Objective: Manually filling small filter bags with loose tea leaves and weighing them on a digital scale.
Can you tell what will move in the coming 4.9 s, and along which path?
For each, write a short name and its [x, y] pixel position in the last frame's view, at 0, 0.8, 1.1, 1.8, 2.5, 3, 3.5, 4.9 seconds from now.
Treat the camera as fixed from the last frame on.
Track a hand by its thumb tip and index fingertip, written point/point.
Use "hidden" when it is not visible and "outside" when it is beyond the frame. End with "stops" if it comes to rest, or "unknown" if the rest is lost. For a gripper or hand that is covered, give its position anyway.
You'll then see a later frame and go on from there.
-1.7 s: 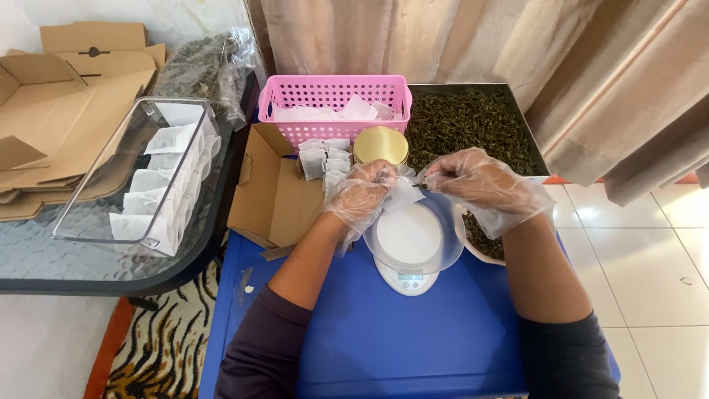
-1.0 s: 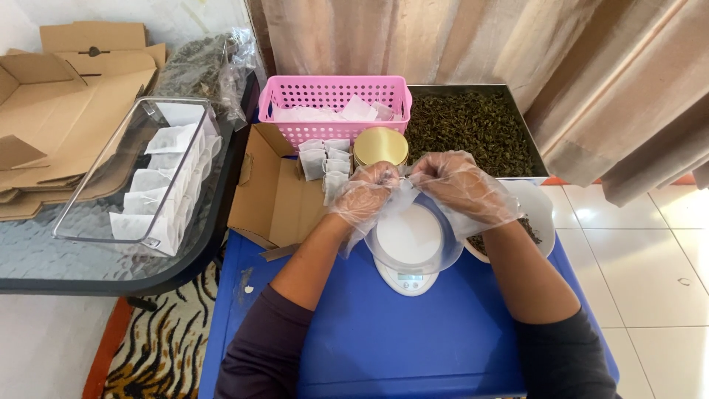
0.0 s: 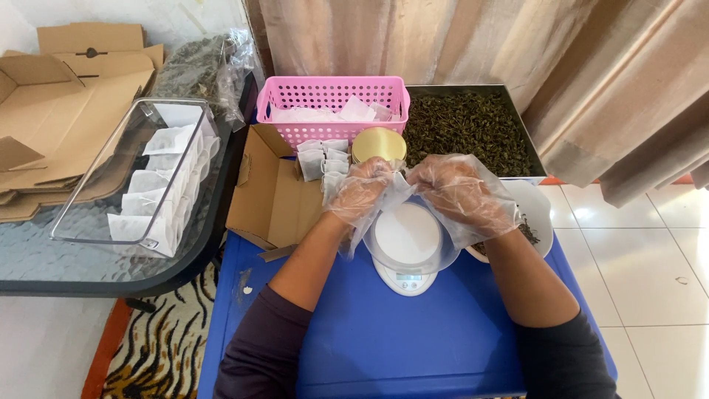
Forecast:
left hand: [369, 184]/[380, 186] [387, 172]/[391, 171] [385, 165]/[388, 163] [398, 179]/[400, 173] [394, 185]/[396, 180] [394, 184]/[396, 179] [381, 196]/[385, 190] [398, 187]/[399, 180]
right hand: [420, 188]/[409, 181] [413, 178]/[404, 174] [392, 195]/[395, 173] [415, 188]/[411, 181] [420, 180]/[413, 172] [413, 205]/[413, 197] [420, 198]/[416, 190] [455, 117]/[451, 103]

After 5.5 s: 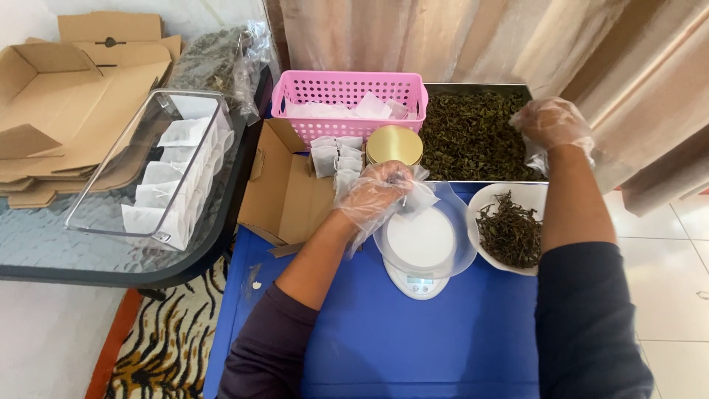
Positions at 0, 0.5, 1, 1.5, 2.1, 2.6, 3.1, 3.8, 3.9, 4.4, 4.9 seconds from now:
small white filter bag: [419, 198] [416, 195] [419, 196] [418, 194] [418, 192] [417, 190] [411, 192] [408, 186] [410, 185] [412, 187] [418, 190]
small dark tea leaf piece: hidden hidden hidden hidden [392, 231] [392, 231] [392, 231] [408, 200] [410, 196] [421, 173] hidden
left hand: [412, 188]/[414, 181] [410, 183]/[411, 177] [413, 185]/[414, 178] [410, 182]/[411, 176] [411, 181]/[411, 176] [410, 176]/[412, 173] [400, 174]/[404, 170] [395, 180]/[397, 175] [396, 178]/[398, 174] [404, 177]/[406, 170] [407, 176]/[408, 170]
right hand: [518, 140]/[512, 123] [471, 122]/[476, 120] [499, 112]/[501, 104] [458, 145]/[455, 149] [435, 180]/[427, 179] [427, 177]/[420, 173] [422, 185]/[417, 179] [419, 198]/[406, 201] [419, 193]/[405, 194] [440, 175]/[430, 175] [430, 170]/[424, 169]

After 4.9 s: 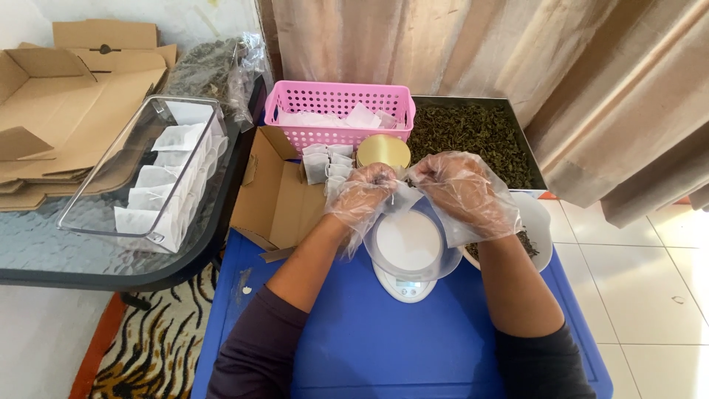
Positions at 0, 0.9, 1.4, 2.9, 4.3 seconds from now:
small white filter bag: [405, 196] [403, 199] [399, 198] [375, 194] [378, 193]
left hand: [395, 184]/[397, 178] [401, 191]/[402, 189] [354, 180]/[354, 178] [362, 191]/[364, 184] [357, 185]/[361, 184]
right hand: [417, 176]/[411, 176] [418, 203]/[407, 186] [413, 195]/[406, 191] [389, 191]/[383, 192] [481, 134]/[482, 128]

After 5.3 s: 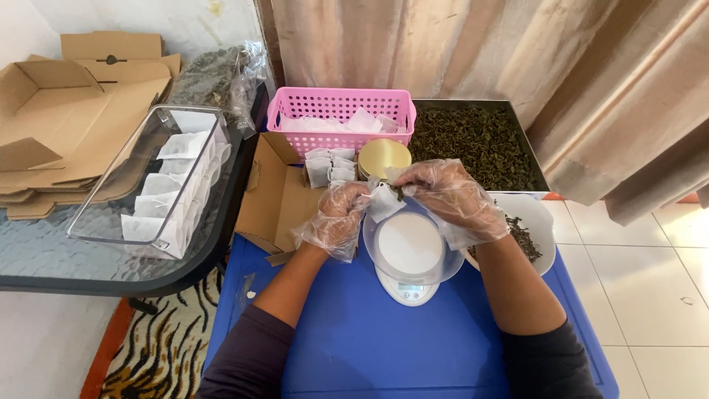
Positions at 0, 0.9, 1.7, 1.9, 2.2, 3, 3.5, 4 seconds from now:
small clump of dried tea leaves: [397, 191] [403, 221] [415, 278] stops
right hand: [405, 190]/[393, 185] [402, 193]/[397, 185] [405, 196]/[401, 194] [401, 196]/[395, 191] [399, 194]/[389, 190] [394, 197]/[390, 198] stops

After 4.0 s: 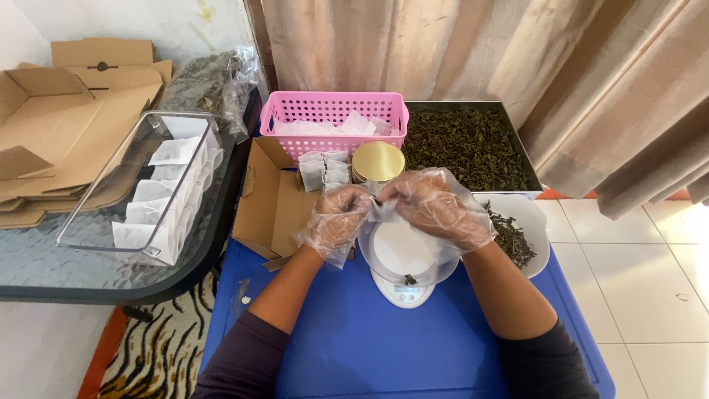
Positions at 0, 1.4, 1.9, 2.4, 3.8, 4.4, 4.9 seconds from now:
small clump of dried tea leaves: [410, 279] hidden [388, 204] hidden hidden hidden hidden
left hand: [369, 199]/[370, 198] [370, 218]/[374, 201] [373, 213]/[379, 199] [372, 213]/[378, 198] [376, 211]/[378, 203] stops
right hand: [392, 197]/[385, 198] [407, 209]/[399, 217] [416, 197]/[413, 203] [387, 210]/[392, 204] [473, 150]/[470, 147] [456, 143]/[459, 141] [449, 152]/[449, 150]

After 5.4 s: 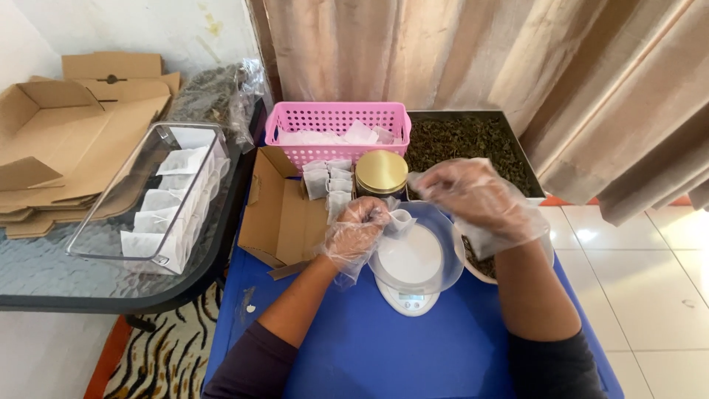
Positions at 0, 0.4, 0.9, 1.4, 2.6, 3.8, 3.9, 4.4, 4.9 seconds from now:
right hand: [426, 191]/[416, 190] [432, 202]/[420, 189] [463, 199]/[462, 196] [448, 181]/[452, 179] [458, 172]/[463, 172] [452, 170]/[454, 165] [440, 174]/[439, 171] [457, 156]/[455, 158] [406, 197]/[403, 199]

